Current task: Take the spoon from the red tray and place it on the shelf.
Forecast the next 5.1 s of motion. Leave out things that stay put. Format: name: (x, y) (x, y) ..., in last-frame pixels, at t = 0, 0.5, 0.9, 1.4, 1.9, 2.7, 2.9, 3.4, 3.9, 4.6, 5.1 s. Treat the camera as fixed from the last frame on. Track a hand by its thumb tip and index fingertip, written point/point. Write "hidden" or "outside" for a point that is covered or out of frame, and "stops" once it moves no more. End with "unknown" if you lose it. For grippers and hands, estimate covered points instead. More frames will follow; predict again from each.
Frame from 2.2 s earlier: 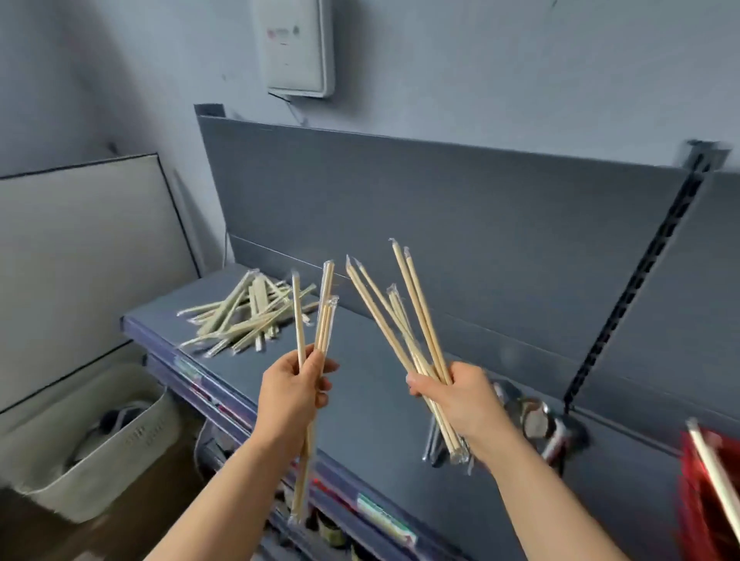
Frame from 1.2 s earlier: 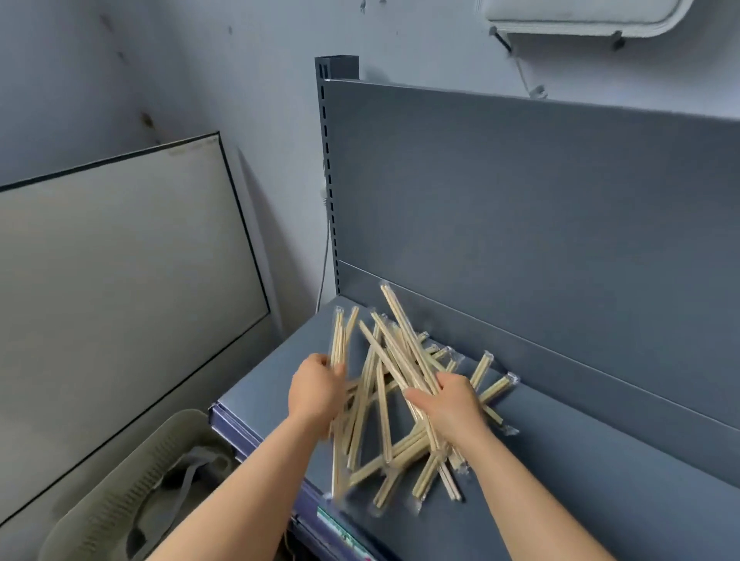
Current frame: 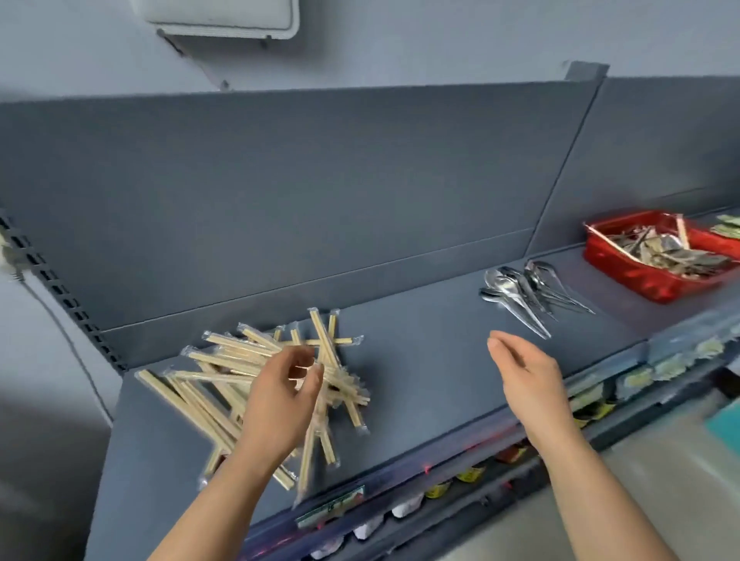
bunch of metal spoons: hidden hidden hidden hidden (650, 251) (655, 250) (655, 240) (673, 217) (628, 234) (526, 298) (528, 307)
bunch of metal spoons: hidden hidden hidden hidden (681, 244) (682, 236) (676, 235) (712, 195) (652, 197) (558, 284) (558, 291)
left hand: (317, 362)/(318, 354) (575, 338)/(578, 332) (689, 303)/(685, 299) (670, 237)/(663, 235) (643, 244)/(642, 245) (645, 248)/(648, 245) (641, 231)/(640, 231) (652, 203)/(652, 205) (601, 220)/(604, 219) (506, 281)/(508, 295) (504, 291)/(500, 292)
right hand: (491, 342)/(488, 332) outside outside outside (701, 252)/(692, 250) (671, 243)/(692, 239) (669, 235)/(678, 240) (697, 186)/(715, 191) (635, 181)/(641, 189) (552, 264)/(559, 275) (556, 273)/(544, 265)

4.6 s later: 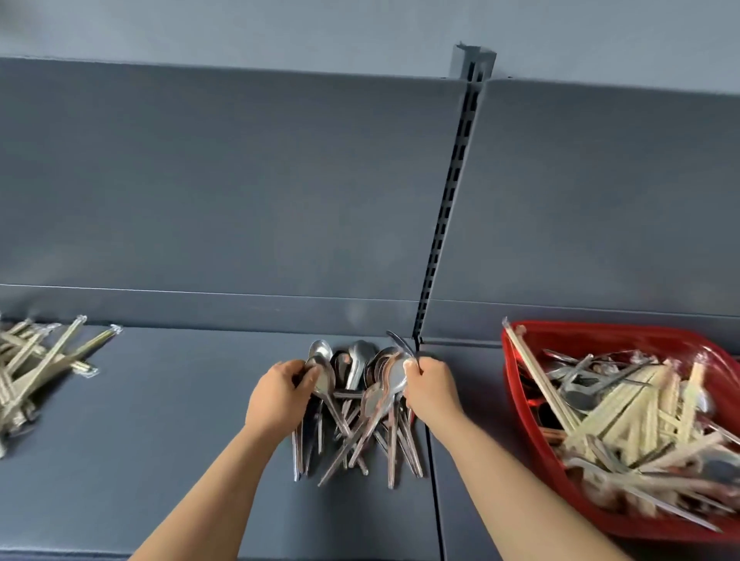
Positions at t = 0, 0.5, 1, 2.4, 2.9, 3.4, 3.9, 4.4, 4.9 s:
bunch of metal spoons: (327, 400) (326, 413) (332, 420) hidden hidden hidden hidden hidden hidden
bunch of wrapped chopsticks: (541, 378) (541, 378) (541, 378) (579, 346) (561, 409) (576, 411) (590, 403) (591, 382) (629, 312)
bunch of wrapped chopsticks: (690, 403) (690, 403) (690, 403) (719, 397) outside (711, 445) (698, 435) (677, 418) outside
left hand: (314, 366)/(307, 386) (306, 378)/(304, 377) (329, 356)/(324, 339) (618, 302)/(613, 315) (615, 408)/(581, 374) (633, 431)/(590, 378) (614, 406)/(614, 410) (616, 384)/(623, 389) (677, 292)/(655, 313)
right hand: (413, 363)/(410, 385) (407, 380)/(408, 359) (455, 369)/(451, 358) (696, 386)/(702, 386) outside (696, 413)/(702, 430) (667, 408)/(671, 404) (642, 388)/(649, 376) outside

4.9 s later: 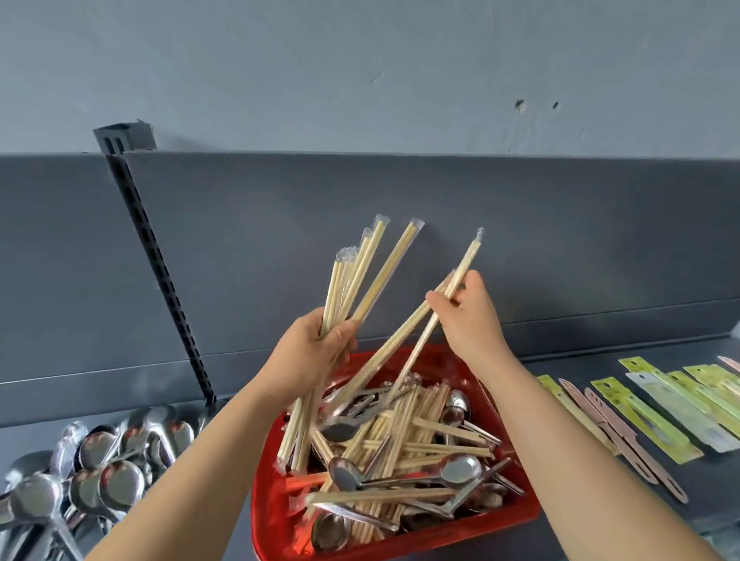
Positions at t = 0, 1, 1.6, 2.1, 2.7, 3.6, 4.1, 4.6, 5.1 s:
bunch of wrapped chopsticks: (331, 341) outside outside outside outside hidden hidden hidden hidden
bunch of wrapped chopsticks: (424, 326) outside outside outside outside outside hidden hidden hidden
left hand: (354, 318)/(350, 339) outside outside outside outside outside outside (299, 425)/(302, 422) (356, 406)/(351, 383)
right hand: (429, 289)/(440, 286) outside outside outside outside outside outside (476, 557)/(489, 523) (429, 409)/(426, 393)

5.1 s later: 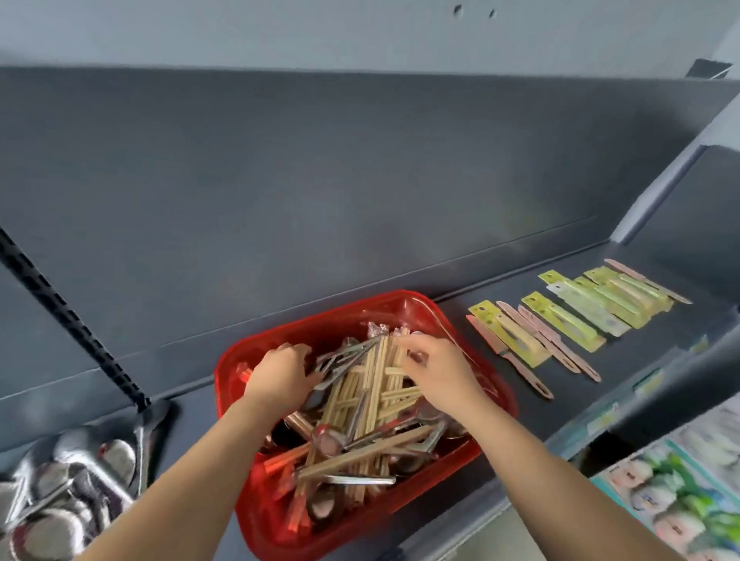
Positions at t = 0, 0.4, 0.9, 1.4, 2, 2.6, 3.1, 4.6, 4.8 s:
bunch of metal spoons: hidden (295, 328) (292, 365) (308, 366) (263, 349) (265, 374) (202, 383) outside outside
bunch of metal spoons: (347, 359) (337, 362) (365, 339) (381, 331) (339, 362) (343, 334) (277, 314) (79, 499) (72, 502)
left hand: (321, 371)/(309, 348) (291, 334)/(293, 336) (312, 381)/(302, 370) (319, 373)/(312, 375) (227, 320)/(249, 325) (231, 336)/(241, 360) (176, 336)/(194, 354) outside outside
right hand: (399, 358)/(392, 342) (361, 353)/(350, 341) (404, 322)/(401, 338) (413, 336)/(419, 352) (355, 351)/(347, 352) (364, 329)/(381, 341) (324, 331)/(341, 350) (135, 502)/(138, 477) (150, 492)/(139, 489)

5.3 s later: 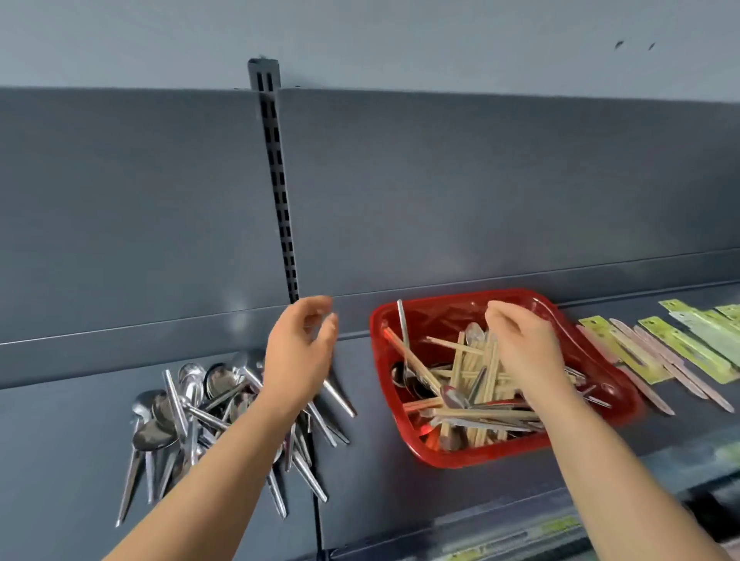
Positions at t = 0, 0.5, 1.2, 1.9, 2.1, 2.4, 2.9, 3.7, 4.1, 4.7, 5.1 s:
bunch of metal spoons: hidden hidden (428, 383) (373, 304) (347, 309) (358, 342) (362, 342) (188, 427) (208, 420) (237, 453) (237, 453)
bunch of metal spoons: hidden (492, 408) (475, 406) (488, 391) (482, 390) (479, 384) (467, 308) (282, 395) (287, 391) (302, 404) (302, 404)
left hand: (330, 316)/(333, 305) (498, 383)/(469, 362) (453, 371)/(452, 373) (363, 284)/(373, 284) (346, 275)/(354, 292) (400, 326)/(368, 333) (376, 319)/(374, 333) (191, 357)/(200, 381) (205, 364)/(203, 372) (207, 362)/(197, 338) (299, 315)/(298, 300)
right hand: (489, 310)/(486, 299) (531, 367)/(529, 359) (502, 406)/(499, 400) (465, 367)/(464, 378) (450, 380)/(454, 382) (449, 367)/(460, 372) (457, 281)/(462, 297) (289, 374)/(284, 381) (301, 366)/(287, 356) (318, 357)/(325, 338) (444, 304)/(451, 287)

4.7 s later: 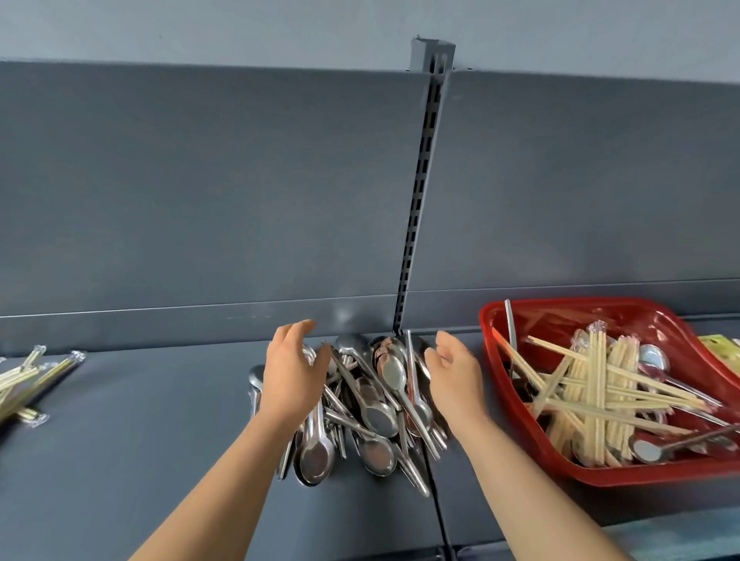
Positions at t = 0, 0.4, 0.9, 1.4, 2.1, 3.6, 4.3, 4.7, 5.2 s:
bunch of wrapped chopsticks: (597, 393) (597, 393) (597, 393) (583, 381) (584, 372) (563, 339) (369, 375) outside outside
bunch of wrapped chopsticks: (624, 382) (624, 382) (624, 382) (630, 382) (612, 366) (621, 340) (449, 321) (115, 433) outside
left hand: (325, 345)/(313, 320) (431, 308)/(427, 293) (561, 374)/(554, 361) (588, 387)/(554, 367) (576, 394)/(564, 338) (559, 348)/(549, 351) (378, 352)/(374, 380) outside outside
right hand: (431, 351)/(434, 332) (581, 310)/(583, 291) (654, 379)/(643, 365) (637, 387)/(630, 374) (633, 377)/(622, 368) (639, 369)/(635, 374) (473, 343)/(473, 359) (170, 449)/(171, 471) outside

